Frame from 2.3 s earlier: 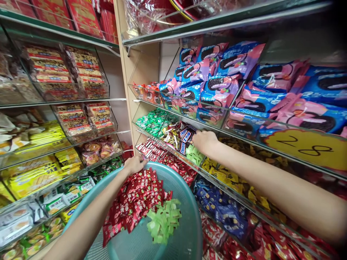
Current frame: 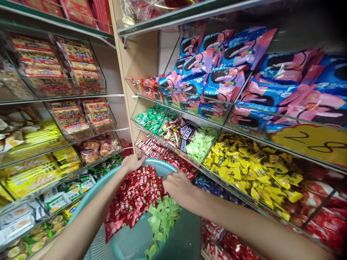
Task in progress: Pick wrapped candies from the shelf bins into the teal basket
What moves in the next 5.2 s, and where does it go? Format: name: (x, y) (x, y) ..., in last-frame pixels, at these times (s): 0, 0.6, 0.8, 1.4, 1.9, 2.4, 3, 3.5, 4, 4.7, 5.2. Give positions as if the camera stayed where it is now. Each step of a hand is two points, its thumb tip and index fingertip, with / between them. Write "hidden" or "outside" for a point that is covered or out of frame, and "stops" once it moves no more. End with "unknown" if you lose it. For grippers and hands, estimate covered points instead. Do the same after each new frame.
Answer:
teal plastic basket: (138, 220) (138, 220) (137, 220) (136, 217) (135, 216) (135, 214) (134, 216) (134, 216) (134, 213) (133, 215) (133, 217)
light green wrapped candy: hidden hidden hidden hidden hidden hidden (204, 158) (169, 192) hidden hidden hidden
light green wrapped candy: hidden hidden hidden hidden hidden hidden hidden hidden (189, 148) (190, 142) (169, 190)
right hand: (172, 187)/(169, 191) (140, 259)/(140, 252) (141, 255)/(141, 251) (150, 259)/(148, 253) (168, 194)/(164, 195) (198, 149)/(198, 149) (194, 154)/(194, 159) (169, 192)/(170, 191) (192, 146)/(192, 149) (193, 144)/(194, 148) (173, 188)/(173, 191)

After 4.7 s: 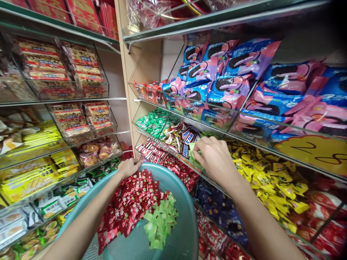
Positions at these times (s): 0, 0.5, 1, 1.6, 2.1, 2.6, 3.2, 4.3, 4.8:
light green wrapped candy: (192, 147) (170, 197) hidden hidden hidden hidden hidden hidden hidden
light green wrapped candy: hidden hidden hidden hidden hidden (177, 179) (168, 196) hidden hidden
right hand: (196, 150)/(197, 154) (175, 195)/(174, 198) (176, 186)/(176, 185) (194, 147)/(192, 152) (193, 147)/(192, 151) (179, 170)/(180, 174) (170, 191)/(169, 195) unknown

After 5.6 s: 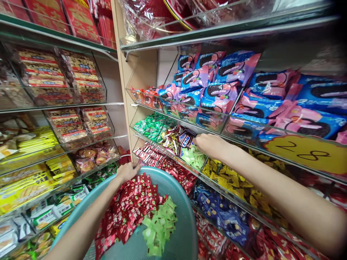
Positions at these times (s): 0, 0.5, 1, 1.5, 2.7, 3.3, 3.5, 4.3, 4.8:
light green wrapped candy: hidden hidden (185, 153) (162, 205) hidden hidden hidden hidden hidden
right hand: (199, 144)/(196, 146) (198, 150)/(194, 150) (189, 150)/(188, 153) (169, 202)/(167, 204) (191, 159)/(195, 164) (177, 170)/(178, 176) (172, 191)/(174, 197) (176, 195)/(173, 195) (181, 171)/(180, 174)

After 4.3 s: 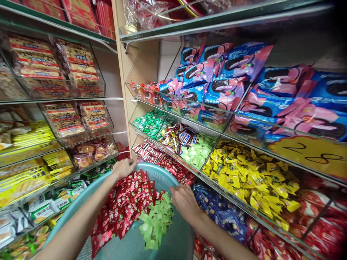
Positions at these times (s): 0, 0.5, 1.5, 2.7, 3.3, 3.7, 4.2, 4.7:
light green wrapped candy: hidden hidden (199, 154) (167, 201) hidden hidden hidden hidden
light green wrapped candy: hidden hidden hidden hidden hidden hidden (200, 152) (156, 211)
right hand: (175, 194)/(172, 193) (181, 170)/(180, 173) (200, 152)/(198, 154) (170, 194)/(169, 199) (175, 177)/(174, 179) (205, 149)/(202, 151) (203, 147)/(202, 148) (155, 205)/(158, 209)

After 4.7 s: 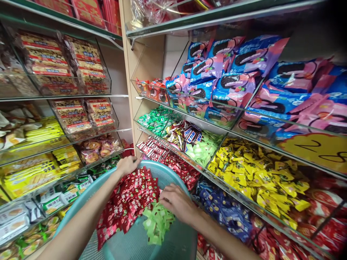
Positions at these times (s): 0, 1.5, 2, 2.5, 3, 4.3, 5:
light green wrapped candy: hidden hidden (189, 151) (189, 148) (167, 196) hidden hidden
light green wrapped candy: hidden hidden hidden hidden hidden (203, 148) (174, 194)
right hand: (161, 200)/(163, 204) (179, 162)/(177, 165) (193, 155)/(187, 152) (196, 155)/(195, 157) (171, 195)/(170, 199) (207, 154)/(208, 162) (173, 185)/(172, 190)

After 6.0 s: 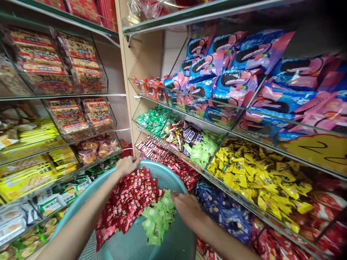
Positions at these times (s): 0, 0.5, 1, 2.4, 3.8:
light green wrapped candy: hidden hidden (193, 151) (174, 198) hidden
right hand: (177, 200)/(173, 198) (181, 167)/(176, 167) (196, 145)/(196, 149) (176, 210)/(175, 199) (193, 151)/(192, 152)

